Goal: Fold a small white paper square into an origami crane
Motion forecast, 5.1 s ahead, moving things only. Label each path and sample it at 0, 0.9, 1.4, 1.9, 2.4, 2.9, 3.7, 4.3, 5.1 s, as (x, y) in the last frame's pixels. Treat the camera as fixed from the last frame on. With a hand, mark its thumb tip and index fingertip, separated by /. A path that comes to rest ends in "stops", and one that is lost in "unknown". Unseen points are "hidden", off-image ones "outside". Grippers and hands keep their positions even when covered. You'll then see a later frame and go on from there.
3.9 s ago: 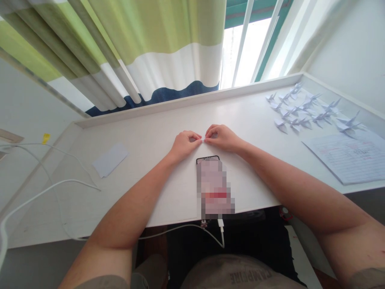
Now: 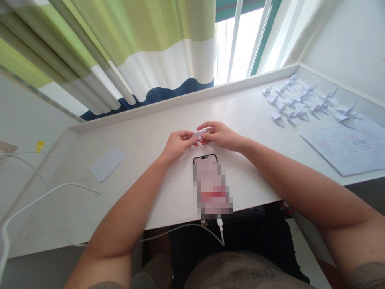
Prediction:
left hand: (204, 138)/(199, 138) (205, 139)/(196, 137) (201, 133)/(193, 132) (200, 131)/(196, 135) (201, 134)/(198, 137) (203, 139)/(200, 137) (204, 140)/(202, 137) (206, 138)/(202, 134) (202, 139)/(198, 135)
right hand: (198, 138)/(197, 132) (197, 141)/(198, 139) (198, 129)/(201, 130) (196, 135)/(203, 138) (200, 135)/(196, 139) (200, 140)/(197, 142) (200, 142)/(198, 144) (198, 137)/(201, 130) (197, 139)/(196, 122)

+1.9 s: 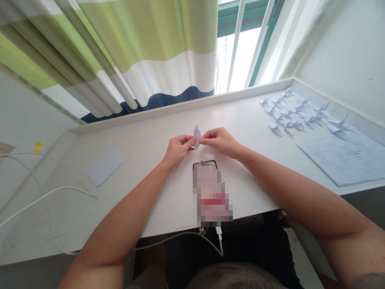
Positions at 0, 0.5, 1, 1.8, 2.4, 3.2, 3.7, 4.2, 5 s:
small folded white paper: (197, 137) (199, 140) (199, 142) (199, 144) (202, 140) (200, 139) (200, 140) (200, 146) (199, 144)
left hand: (201, 137)/(197, 141) (201, 141)/(198, 144) (204, 145)/(200, 143) (205, 147)/(202, 144) (206, 145)/(203, 141) (203, 146)/(199, 141) (204, 141)/(201, 143) (207, 147)/(202, 143) (205, 146)/(197, 145)
right hand: (197, 141)/(203, 144) (201, 142)/(196, 145) (200, 146)/(198, 148) (200, 148)/(199, 150) (199, 143)/(202, 137) (198, 145)/(197, 129) (197, 145)/(198, 129) (196, 141)/(199, 142) (199, 146)/(203, 147)

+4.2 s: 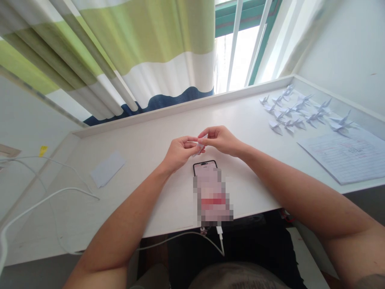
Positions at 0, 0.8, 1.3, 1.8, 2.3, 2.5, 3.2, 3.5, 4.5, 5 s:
small folded white paper: (200, 146) (199, 144) (199, 142) (202, 139) (195, 133) (193, 136) (195, 136) (198, 136) stops
left hand: (207, 147)/(202, 143) (204, 146)/(197, 145) (205, 143)/(200, 149) (195, 141)/(197, 142) (196, 137)/(195, 134) (200, 137)/(198, 142) (199, 135)/(191, 138) (200, 136)/(198, 137) (201, 138)/(194, 140) (206, 141)/(199, 140)
right hand: (196, 141)/(199, 142) (199, 147)/(203, 148) (199, 142)/(204, 148) (196, 145)/(196, 140) (198, 137)/(201, 133) (196, 139)/(198, 140) (196, 138)/(197, 140) (196, 138)/(199, 139) stops

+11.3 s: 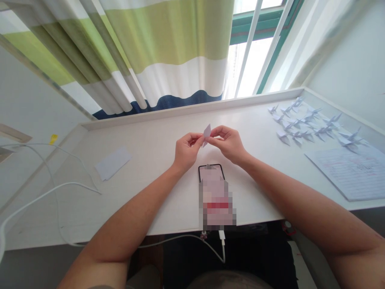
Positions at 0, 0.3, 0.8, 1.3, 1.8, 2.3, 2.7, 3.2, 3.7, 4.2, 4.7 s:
small folded white paper: (206, 134) (206, 134) (205, 135) (206, 135) (206, 137) (205, 136) (205, 140) (207, 142) (197, 134) (201, 136) (204, 141)
left hand: (208, 137)/(204, 138) (207, 136)/(200, 136) (208, 137)/(200, 136) (210, 138)/(203, 134) (214, 144)/(207, 142) (213, 140)/(207, 145) (213, 141)/(206, 146) (214, 144)/(208, 148) (204, 136)/(200, 138) (206, 137)/(205, 140) (211, 142)/(204, 143)
right hand: (204, 139)/(211, 137) (204, 139)/(211, 138) (204, 138)/(207, 138) (206, 137)/(209, 139) (204, 138)/(206, 135) (207, 137)/(201, 129) (205, 137)/(203, 139) (207, 138)/(206, 141) (203, 145)/(196, 145) (209, 138)/(203, 139) (204, 140)/(201, 137)

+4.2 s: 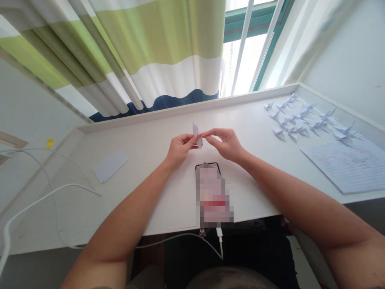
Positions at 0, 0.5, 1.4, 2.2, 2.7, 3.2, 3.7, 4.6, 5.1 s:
small folded white paper: (197, 136) (201, 141) (202, 142) (202, 139) (201, 140) (199, 138) (199, 132) stops
left hand: (202, 136)/(201, 139) (207, 141)/(201, 142) (204, 138)/(201, 140) (207, 140)/(204, 142) (206, 140)/(203, 142) (204, 139)/(199, 139) (202, 134)/(199, 135) stops
right hand: (205, 137)/(199, 139) (200, 140)/(197, 136) (203, 138)/(203, 146) (202, 137)/(201, 141) (202, 138)/(203, 141) (202, 141)/(201, 140) (202, 133)/(201, 134) (198, 138)/(197, 139) (200, 138)/(200, 135)

